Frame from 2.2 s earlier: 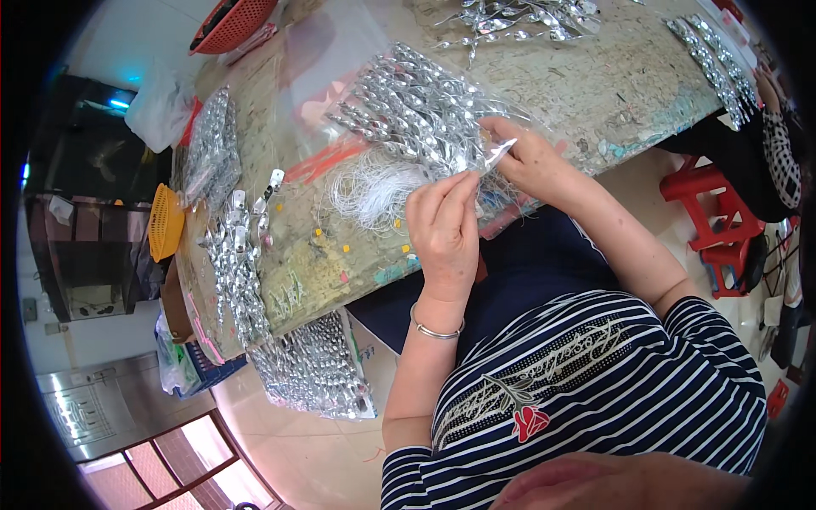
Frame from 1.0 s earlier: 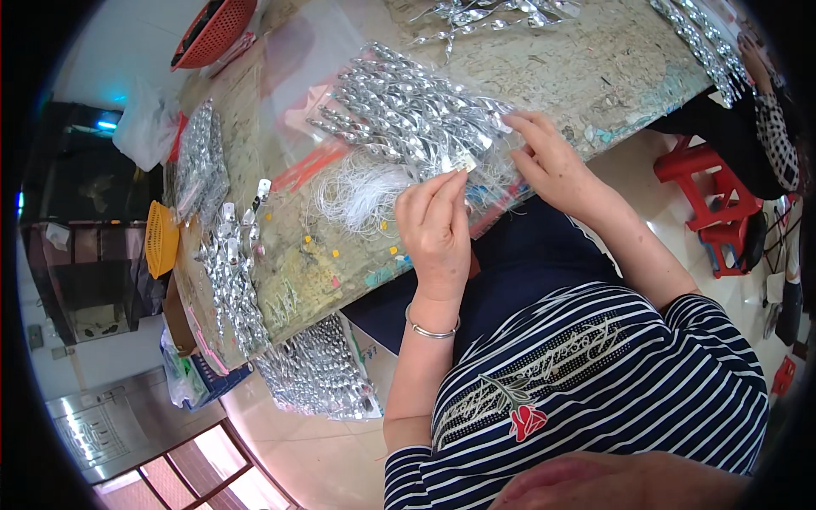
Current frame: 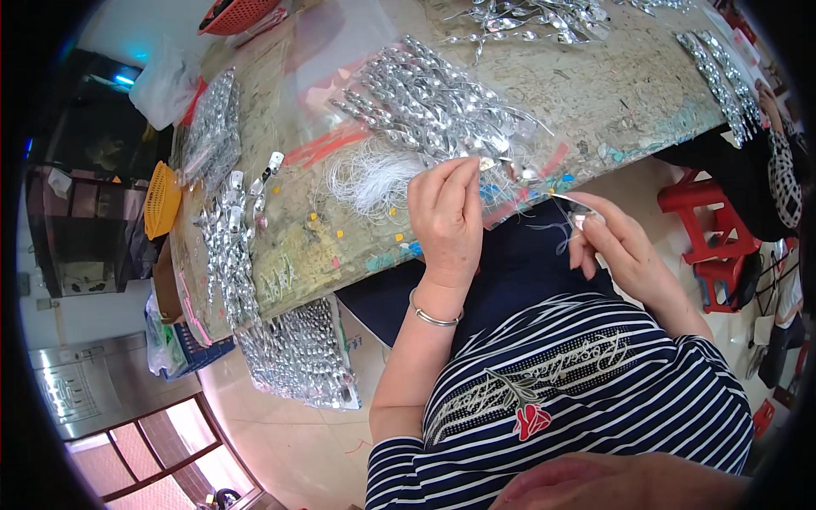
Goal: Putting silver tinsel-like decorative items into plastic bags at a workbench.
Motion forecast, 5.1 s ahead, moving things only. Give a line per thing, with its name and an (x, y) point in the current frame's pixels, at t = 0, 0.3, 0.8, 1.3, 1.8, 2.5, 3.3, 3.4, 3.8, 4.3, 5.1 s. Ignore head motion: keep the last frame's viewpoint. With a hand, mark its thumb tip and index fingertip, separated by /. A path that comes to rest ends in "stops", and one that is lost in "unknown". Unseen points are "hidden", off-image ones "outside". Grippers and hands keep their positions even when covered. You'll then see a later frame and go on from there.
silver spiral ornament with string: (529, 178) (480, 173) (438, 155) hidden hidden hidden hidden hidden hidden hidden hidden
left hand: (473, 175)/(476, 162) (475, 180)/(475, 166) (468, 186)/(471, 174) (477, 184)/(479, 173) (483, 191)/(486, 178) (484, 187)/(489, 173) (482, 188)/(485, 175) (481, 187)/(484, 174) (481, 191)/(484, 173) (467, 196)/(463, 183) (451, 203)/(446, 197)
right hand: (589, 220)/(564, 197) (518, 201)/(490, 185) (466, 209)/(451, 187) (477, 157)/(473, 127) (495, 139)/(486, 112) (527, 145)/(515, 115) (529, 145)/(525, 149) (538, 145)/(536, 147) (509, 147)/(497, 123) (527, 177)/(511, 153) (472, 185)/(467, 159)

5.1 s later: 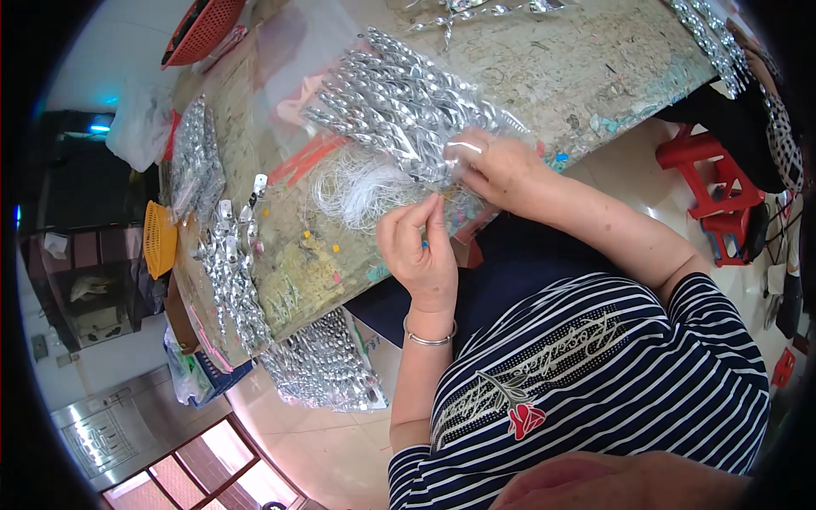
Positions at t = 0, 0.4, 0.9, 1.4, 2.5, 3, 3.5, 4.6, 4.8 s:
clear zip bag of silver spirals: (414, 119) (414, 118) (408, 120) (416, 125) (416, 125) (440, 130) stops
left hand: (440, 205)/(433, 200) (438, 207)/(434, 200) (426, 213)/(421, 205) (431, 213)/(385, 188) (432, 226)/(418, 213) (450, 235)/(462, 238) (445, 237)/(461, 239) (459, 233)/(462, 214) (437, 258)/(432, 237)
right hand: (459, 179)/(450, 154) (462, 194)/(452, 182) (428, 200)/(412, 189) (519, 119)/(521, 79) (553, 132)/(539, 113) (521, 209)/(487, 203) (506, 195)/(477, 179) (495, 208)/(480, 196) (489, 205)/(467, 195)

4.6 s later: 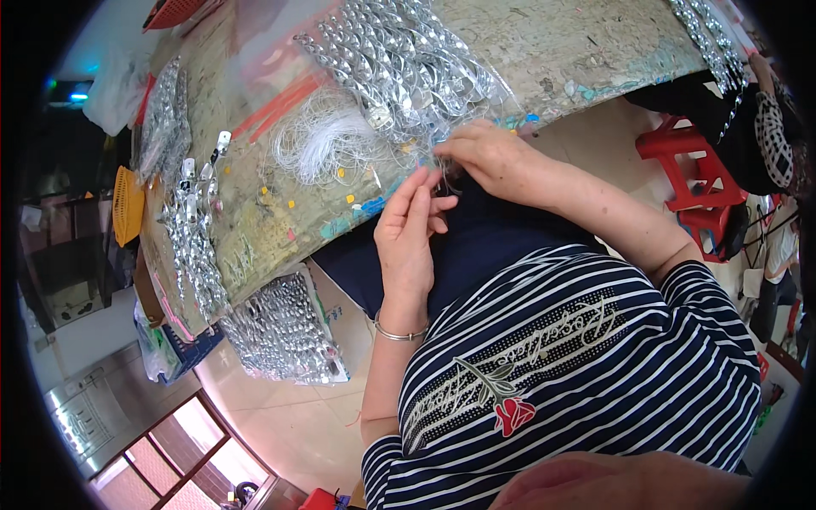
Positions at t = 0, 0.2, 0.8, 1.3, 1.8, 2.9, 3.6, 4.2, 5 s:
clear zip bag of silver spirals: (411, 79) (411, 78) (403, 78) (405, 74) (405, 72) (396, 69) stops
left hand: (419, 187)/(425, 169) (394, 211)/(390, 190) (407, 193)/(404, 193) (406, 191)/(415, 200) (396, 193)/(408, 200) (406, 196)/(419, 201) (406, 198)/(420, 204) (408, 199)/(422, 204) (414, 196)/(424, 200)
right hand: (460, 165)/(445, 152) (454, 160)/(431, 149) (456, 168)/(464, 148) (442, 139)/(443, 133) (447, 178)/(426, 147) (435, 149)/(406, 111) (440, 157)/(406, 126) (427, 157)/(388, 130) (407, 144)/(400, 118)

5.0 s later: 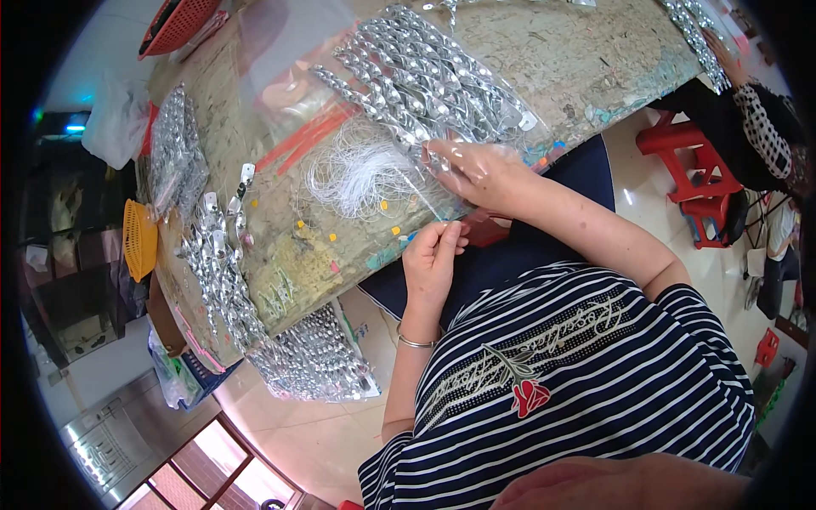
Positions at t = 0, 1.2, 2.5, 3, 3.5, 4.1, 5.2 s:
right hand: (446, 177)/(436, 150) (455, 167)/(430, 141) (454, 171)/(430, 145) (451, 173)/(425, 145) (449, 178)/(424, 158) (436, 165)/(416, 141) (434, 161)/(418, 139)

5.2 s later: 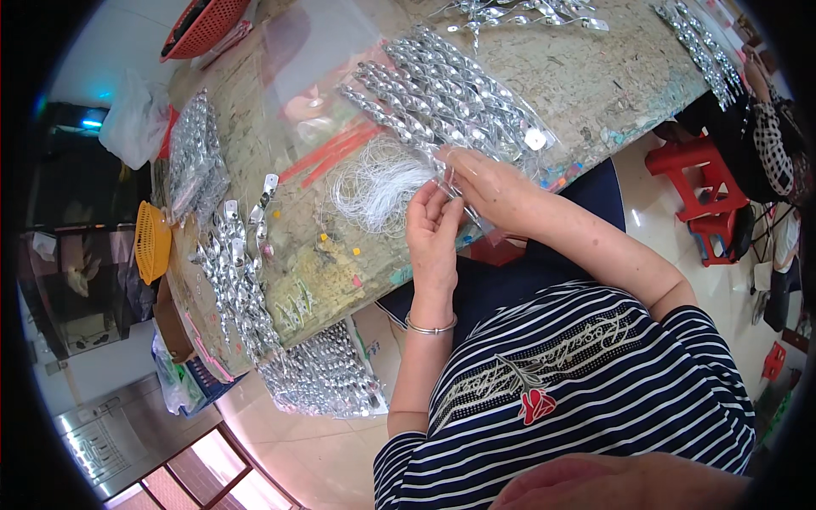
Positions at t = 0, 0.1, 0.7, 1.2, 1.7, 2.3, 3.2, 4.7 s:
clear zip bag of silver spirals: (451, 115) (453, 115) (454, 115) (453, 117) (452, 118) (449, 119) (451, 133) (452, 127)
left hand: (456, 201)/(439, 183) (455, 200)/(438, 181) (464, 220)/(455, 201) (505, 242)/(496, 228) (478, 232)/(486, 236) (463, 238)/(473, 241) (458, 245)/(462, 245) (441, 244)/(448, 246)
right hand: (460, 180)/(444, 158) (458, 176)/(441, 153) (471, 193)/(448, 161) (478, 195)/(446, 163) (528, 211)/(503, 190) (468, 201)/(451, 198) (528, 199)/(506, 191) (530, 181)/(507, 162)

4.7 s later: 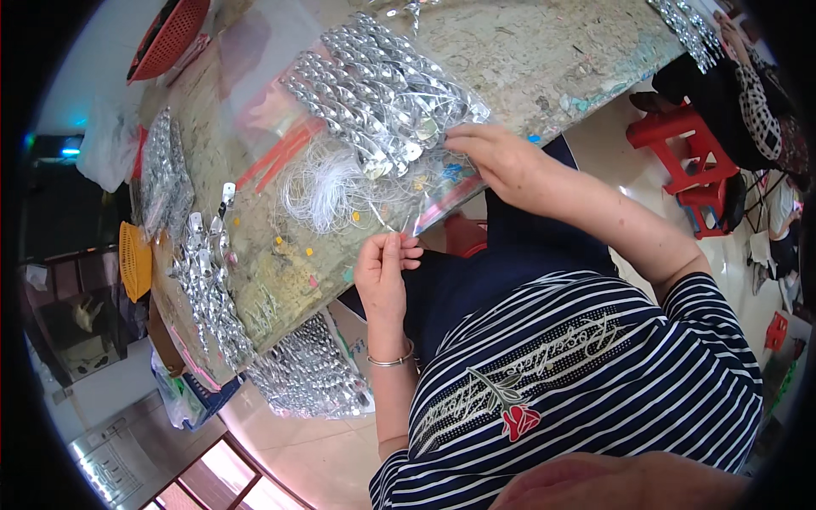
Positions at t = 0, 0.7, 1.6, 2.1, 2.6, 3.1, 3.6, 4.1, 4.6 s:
clear zip bag of silver spirals: (389, 112) (385, 110) (389, 112) (387, 111) (385, 111) (388, 112) (391, 118) (394, 128) (391, 128)
right hand: (480, 160)/(450, 141) (470, 175)/(432, 135) (508, 164)/(484, 127) (489, 154)/(474, 109) (468, 169)/(445, 118) (484, 183)/(453, 159) (473, 174)/(447, 171) (474, 208)/(445, 204) (426, 226)/(414, 218)

